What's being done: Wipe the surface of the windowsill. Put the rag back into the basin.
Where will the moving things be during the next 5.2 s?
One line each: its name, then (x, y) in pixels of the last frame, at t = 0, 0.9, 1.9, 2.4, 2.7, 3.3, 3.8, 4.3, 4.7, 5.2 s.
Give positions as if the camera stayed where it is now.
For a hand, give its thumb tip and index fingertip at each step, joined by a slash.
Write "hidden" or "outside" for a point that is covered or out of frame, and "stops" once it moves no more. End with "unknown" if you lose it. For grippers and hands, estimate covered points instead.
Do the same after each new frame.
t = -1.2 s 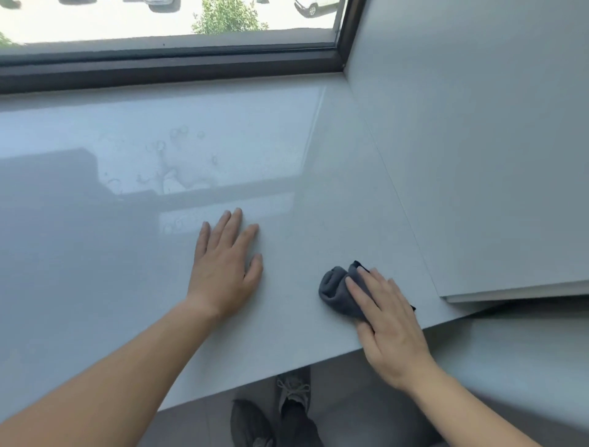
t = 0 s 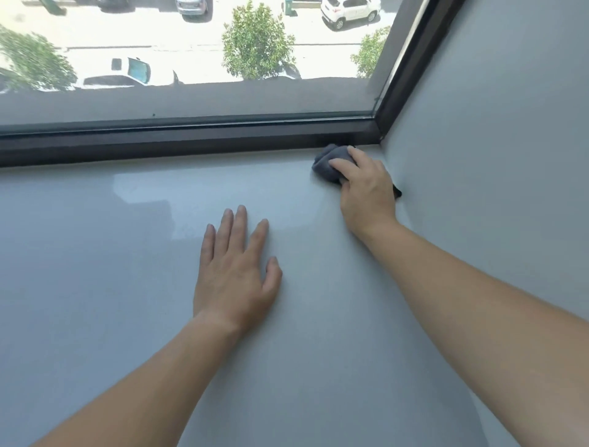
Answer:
dark gray rag: (342, 166) (393, 241) outside outside outside outside hidden hidden hidden hidden
left hand: (270, 256)/(261, 217) (266, 282)/(259, 244) outside outside outside outside unknown
right hand: (351, 184)/(335, 168) (398, 277)/(397, 236) outside outside outside outside unknown

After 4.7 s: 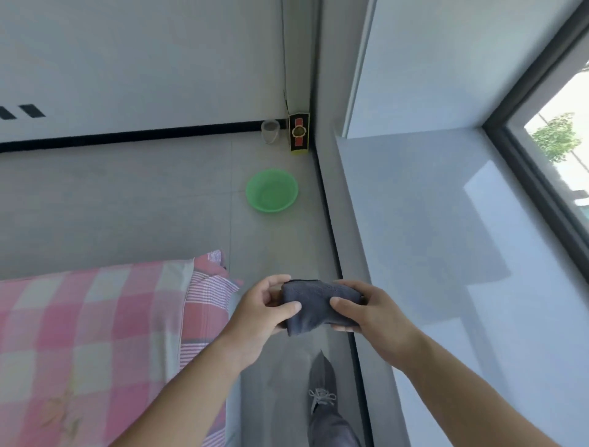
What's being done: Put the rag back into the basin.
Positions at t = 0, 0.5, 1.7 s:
dark gray rag: (317, 304) (261, 168) (243, 88)
left hand: (297, 308)/(292, 284) (247, 173)/(248, 166) (237, 82)/(240, 83)
right hand: (335, 302)/(328, 291) (269, 161)/(272, 156) (249, 88)/(254, 92)

